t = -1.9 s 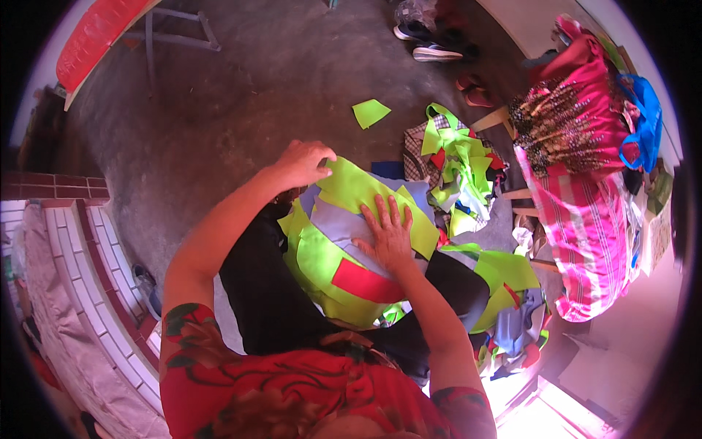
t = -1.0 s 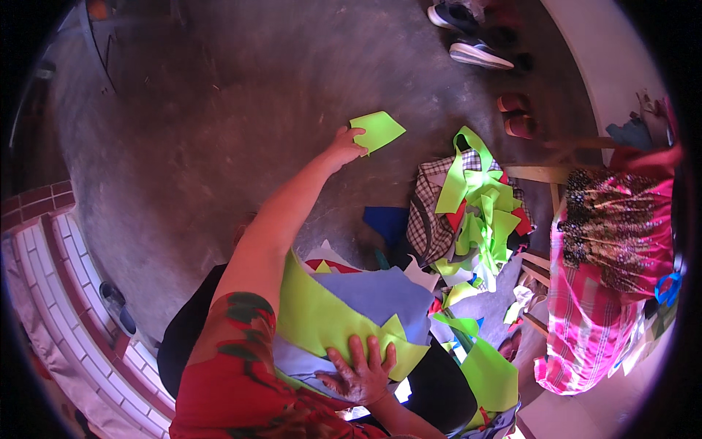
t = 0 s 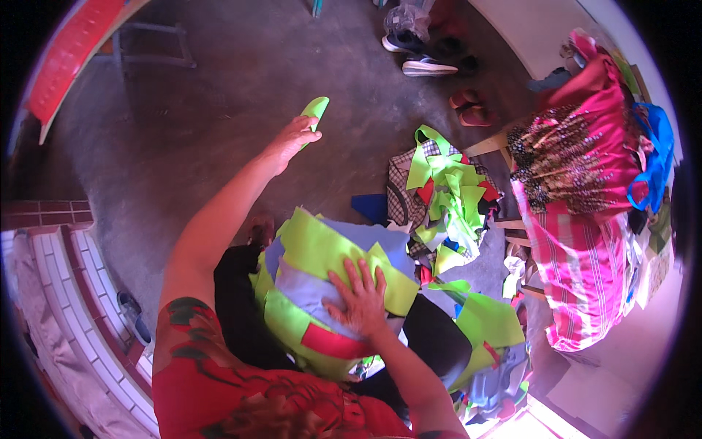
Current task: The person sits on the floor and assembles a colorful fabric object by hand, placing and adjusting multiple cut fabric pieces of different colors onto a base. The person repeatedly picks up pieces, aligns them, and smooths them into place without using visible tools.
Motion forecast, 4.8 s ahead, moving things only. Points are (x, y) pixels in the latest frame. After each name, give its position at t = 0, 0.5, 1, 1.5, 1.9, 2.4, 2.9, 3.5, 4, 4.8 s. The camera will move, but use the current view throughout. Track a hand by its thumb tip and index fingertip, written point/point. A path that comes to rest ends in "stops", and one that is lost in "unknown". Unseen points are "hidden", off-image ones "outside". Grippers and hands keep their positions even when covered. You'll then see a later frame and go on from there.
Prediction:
small neon green fabric piece: (314, 111) (305, 315) (351, 349) (390, 308) (362, 338) (378, 293) (379, 318) stops
long neon green fabric piece: hidden hidden hidden hidden hidden hidden hidden hidden (522, 380) (536, 383)
curved red fabric piece: (508, 407) (508, 407) (508, 407) (508, 407) (508, 407) (508, 407) (508, 407) (508, 407) (514, 406) (522, 403)
left hand: (318, 133)/(319, 121) (272, 321)/(298, 280) (325, 368)/(337, 336) (322, 341)/(324, 328) (319, 332)/(321, 323) (320, 331)/(321, 321) (314, 324)/(317, 316) stops
right hand: (327, 304)/(333, 274) (370, 313)/(365, 281) (355, 330)/(356, 318) (386, 318)/(391, 305) (364, 345)/(374, 325) (386, 310)/(401, 294) (344, 323)/(367, 302) (438, 397)/(454, 399) (513, 385)/(517, 381) (537, 418)/(541, 404)

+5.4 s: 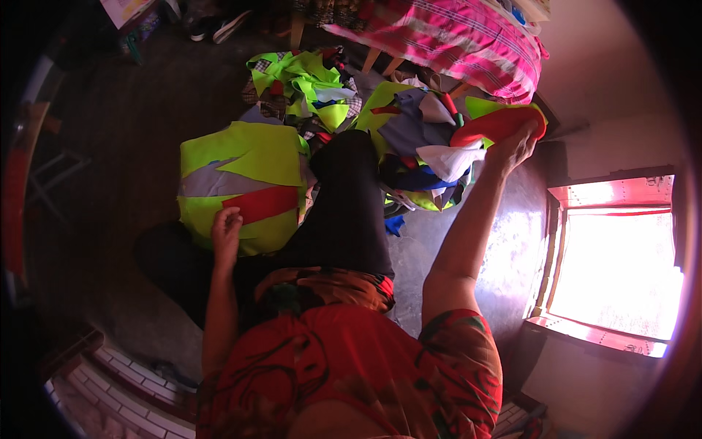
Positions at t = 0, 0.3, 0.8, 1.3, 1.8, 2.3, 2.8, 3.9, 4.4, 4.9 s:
long neon green fabric piece: (490, 108) (530, 87) (239, 217) (235, 212) (211, 201) (190, 187) (145, 168) (188, 181) stops
curved red fabric piece: (499, 125) (520, 114) (286, 205) (286, 200) (290, 199) (288, 206) (286, 207) (285, 209) (281, 204) (278, 204)
left hand: (239, 217)/(237, 210) (239, 218)/(237, 210) (238, 219)/(246, 205) (212, 207)/(238, 192) (208, 189)/(211, 187) (189, 174)/(197, 164) (141, 172)/(153, 151) (194, 188)/(190, 193) (186, 189)/(169, 192) (270, 218)/(271, 202)
right hand: (531, 120)/(523, 111) (553, 118)/(543, 106) (295, 170)/(276, 174) (290, 173)/(278, 181) (297, 170)/(286, 174) (288, 179)/(277, 187) (285, 182)/(275, 190) (282, 185)/(274, 192) (287, 175)/(272, 180) (287, 174)/(268, 176)

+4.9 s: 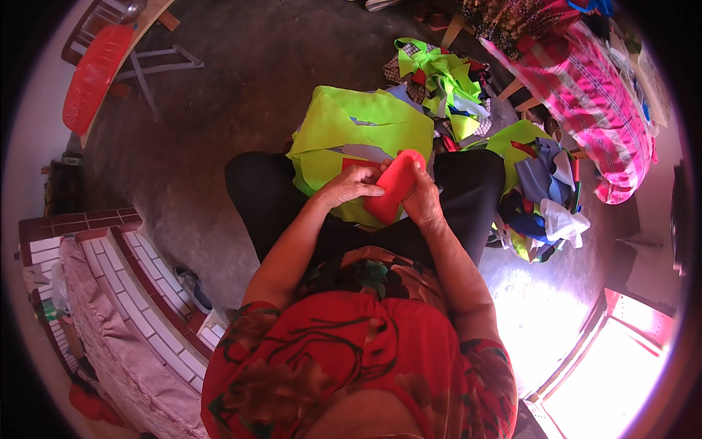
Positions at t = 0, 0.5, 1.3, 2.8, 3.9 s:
curved red fabric piece: (394, 184) (362, 147) (355, 136) (365, 136) (366, 136)
left hand: (382, 194)/(387, 179) (352, 147)/(357, 130) (351, 144)/(340, 119) (374, 159)/(377, 156) (352, 151)/(350, 135)
right hand: (420, 162)/(399, 155) (418, 162)/(396, 162) (411, 164)/(391, 167) (395, 169)/(393, 157) (418, 171)/(419, 158)

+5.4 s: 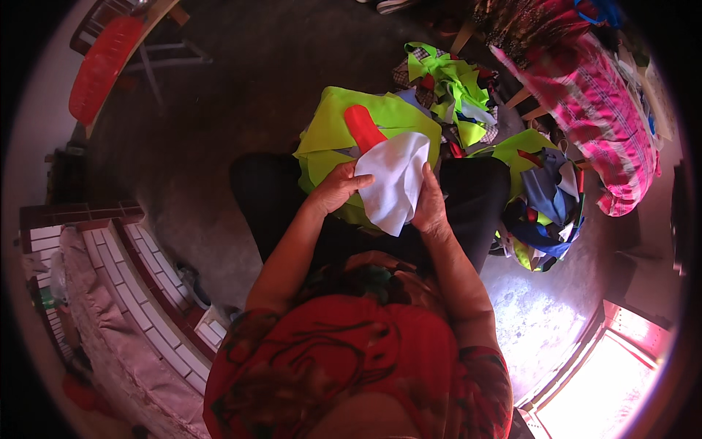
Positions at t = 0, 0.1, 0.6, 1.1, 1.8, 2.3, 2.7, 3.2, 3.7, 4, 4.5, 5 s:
round white fabric piece: (393, 181) (384, 184) (354, 172) (341, 172) (337, 168) (340, 171) (348, 171) (349, 172) (344, 169) stops
left hand: (369, 177)/(380, 169) (372, 177)/(377, 167) (336, 161)/(338, 146) (316, 157)/(312, 142) (369, 182)/(355, 174) (370, 174)/(366, 152) (317, 159)/(305, 148) (315, 160)/(308, 159) (308, 156)/(302, 156) (316, 152)/(308, 140) (354, 174)/(359, 155) (351, 176)/(357, 157)
right hand: (427, 163)/(402, 156) (419, 171)/(401, 157) (397, 183)/(400, 167) (396, 181)/(396, 170) (406, 175)/(406, 168) (402, 177)/(400, 171) (371, 204)/(359, 195) (384, 194)/(381, 177) (376, 202)/(371, 187) (375, 201)/(371, 186) (376, 193)/(375, 182) (553, 197)/(562, 187)

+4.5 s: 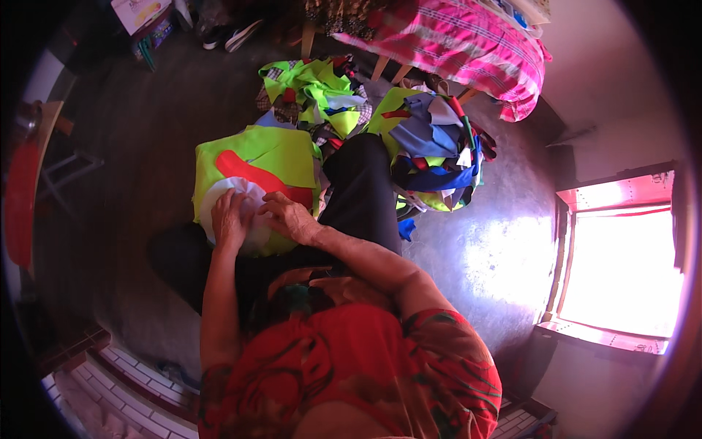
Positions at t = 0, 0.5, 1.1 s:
right hand: (270, 222)/(264, 212) (427, 136)/(430, 122) (456, 119)/(457, 110)

